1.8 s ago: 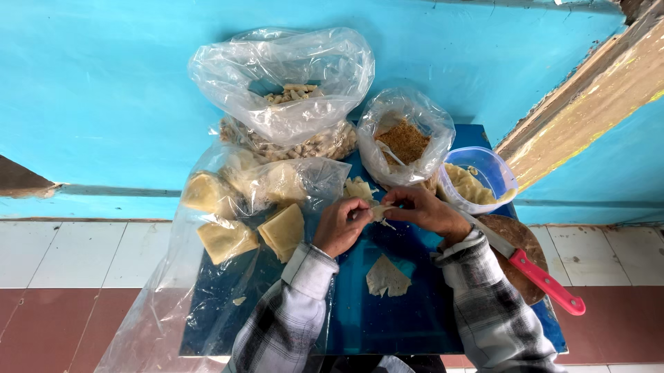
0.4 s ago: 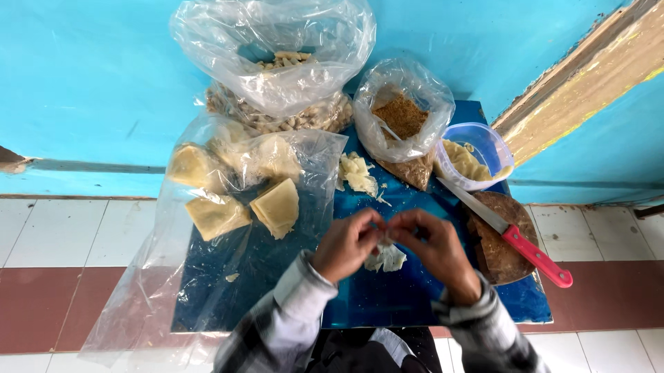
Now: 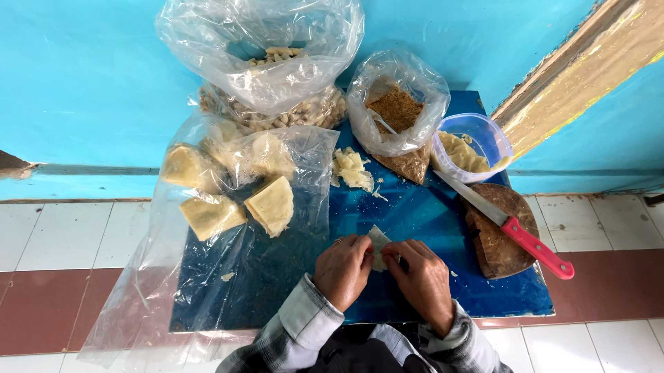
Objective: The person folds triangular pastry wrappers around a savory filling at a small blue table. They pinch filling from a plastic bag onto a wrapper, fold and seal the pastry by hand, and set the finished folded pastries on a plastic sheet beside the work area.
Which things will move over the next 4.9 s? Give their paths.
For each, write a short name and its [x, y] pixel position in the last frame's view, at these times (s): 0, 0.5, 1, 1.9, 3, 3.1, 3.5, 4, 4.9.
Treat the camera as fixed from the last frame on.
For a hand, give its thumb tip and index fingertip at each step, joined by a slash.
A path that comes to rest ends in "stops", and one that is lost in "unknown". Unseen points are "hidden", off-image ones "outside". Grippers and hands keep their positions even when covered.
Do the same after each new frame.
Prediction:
small clear plastic spoon: [382, 123] [382, 123] [382, 123] [382, 123] [382, 123] [382, 123] [382, 123] [382, 123] [381, 106]
left hand: [371, 256]/[367, 251] [370, 275]/[377, 261] [374, 278]/[380, 263] [372, 274]/[373, 264] [364, 271]/[367, 262] [362, 271]/[365, 263] [362, 271]/[364, 265] [360, 272]/[366, 263] [346, 258]/[349, 246]
right hand: [384, 256]/[385, 250] [386, 256]/[386, 250] [491, 156]/[486, 149] [457, 176]/[458, 157] [405, 223]/[374, 210] [394, 237]/[365, 226] [452, 177]/[454, 165] [398, 120]/[395, 107] [394, 99]/[395, 105]

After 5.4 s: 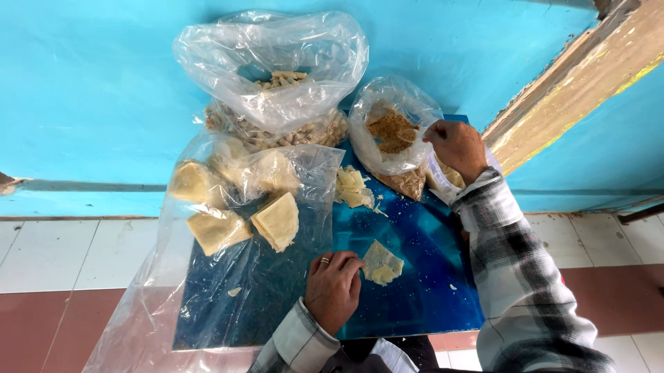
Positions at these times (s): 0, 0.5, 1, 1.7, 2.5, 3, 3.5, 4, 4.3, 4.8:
small clear plastic spoon: [414, 133] [420, 135] [419, 131] [397, 239] [394, 267] [429, 226] [388, 151] stops
left hand: [357, 273]/[361, 267] [358, 275]/[362, 268] [358, 277]/[362, 271] [366, 276]/[366, 265] [380, 276]/[377, 262] [362, 276]/[358, 275] [362, 281]/[356, 275] [365, 284]/[362, 285] [371, 284]/[366, 284] [379, 286]/[378, 279]
right hand: [430, 135]/[426, 137] [441, 133]/[436, 135] [438, 131]/[435, 135] [418, 249]/[415, 248] [425, 289]/[419, 278] [462, 254]/[458, 246] [418, 184]/[425, 182] [402, 281]/[409, 275] [405, 283]/[413, 272] [401, 291]/[399, 278]

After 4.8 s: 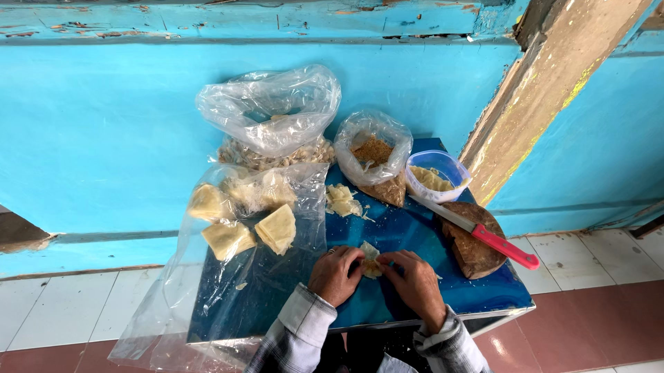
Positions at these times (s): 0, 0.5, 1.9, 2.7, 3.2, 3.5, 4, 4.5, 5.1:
torn triangular pastry wrapper: [370, 260] [370, 260] [369, 256] [370, 253] [366, 252] [366, 251] [364, 250] [364, 248] [357, 238]
left hand: [363, 266]/[362, 259] [368, 271]/[369, 265] [376, 266]/[369, 262] [369, 259]/[365, 257] [365, 259]/[363, 254] [364, 255]/[362, 253] [367, 254]/[365, 250] [363, 250]/[362, 248] [356, 238]/[351, 237]
right hand: [382, 268]/[380, 258] [380, 274]/[376, 263] [374, 264]/[379, 258] [377, 259]/[378, 248] [374, 257]/[374, 252] [373, 259]/[373, 253] [373, 256]/[374, 251] [374, 253]/[372, 246] [364, 251]/[355, 232]

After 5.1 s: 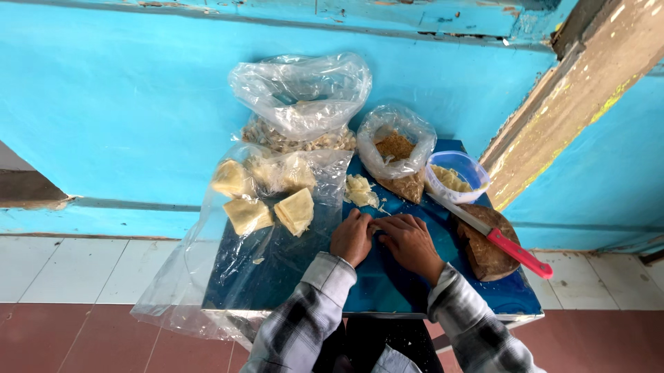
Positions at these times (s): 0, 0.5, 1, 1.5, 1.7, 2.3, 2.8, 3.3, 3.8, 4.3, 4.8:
stack of triangular pastry wrappers: [295, 210] [295, 210] [294, 213] [290, 210] [289, 205] [287, 225] [283, 226] [280, 229] [285, 228] [287, 226] [289, 223]
smooth triangular pastry wrapper: hidden hidden hidden hidden hidden hidden hidden hidden [278, 224] [296, 201] [385, 255]
left hand: [373, 227]/[368, 226] [344, 218]/[343, 218] [273, 238]/[269, 226] [273, 240]/[262, 223] [270, 239]/[264, 224] [263, 225]/[266, 213] [263, 240]/[260, 228] [257, 238]/[259, 229] [271, 237]/[262, 225] [275, 236]/[263, 220] [361, 274]/[366, 260]
right hand: [381, 240]/[374, 221] [362, 189]/[355, 180] [301, 235]/[285, 210] [290, 237]/[276, 200] [286, 228]/[281, 199] [293, 248]/[287, 226] [285, 242]/[285, 232] [281, 242]/[279, 233] [284, 224]/[285, 221] [306, 188]/[302, 190] [398, 291]/[385, 268]

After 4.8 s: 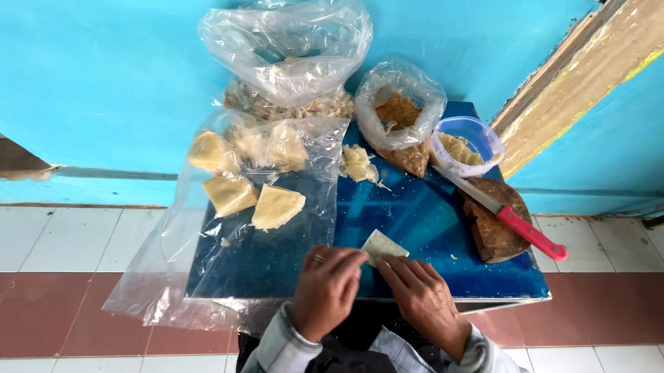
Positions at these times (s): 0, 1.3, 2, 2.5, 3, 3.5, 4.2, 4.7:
left hand: [355, 270]/[361, 254] [355, 268]/[352, 263] stops
right hand: [396, 286]/[383, 262] [396, 253]/[371, 236] [404, 241]/[378, 226] [409, 252]/[380, 243] [408, 249]/[380, 241] [402, 256]/[376, 246] [393, 238]/[377, 233] [392, 255]/[368, 233]

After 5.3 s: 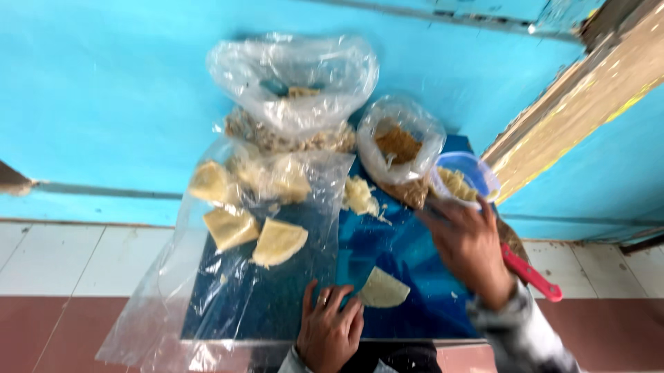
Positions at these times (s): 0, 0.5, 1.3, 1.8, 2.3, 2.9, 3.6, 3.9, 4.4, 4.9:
small clear plastic spoon: [390, 160] [391, 150] [392, 134] [398, 136] [408, 138] [422, 140] [407, 280] [408, 280] [401, 283] [484, 188]
smooth triangular pastry wrapper: [383, 289] [383, 289] [383, 289] [383, 289] [383, 289] [383, 289] [393, 284] [395, 284] [394, 281] [395, 279]
left hand: [358, 313]/[356, 305] [358, 308]/[354, 304] [368, 291]/[362, 288] [370, 283]/[365, 279] [371, 285]/[369, 280] [364, 294]/[365, 289] [386, 299]/[380, 277] [392, 292]/[386, 272] [392, 299]/[385, 281] [376, 292]/[369, 281]
right hand: [440, 236]/[424, 217] [386, 158]/[399, 157] [392, 132]/[389, 130] [402, 129]/[404, 130] [417, 139]/[416, 142] [431, 134]/[423, 134] [422, 282]/[417, 275] [432, 287]/[420, 274] [425, 295]/[411, 278] [497, 188]/[495, 187]

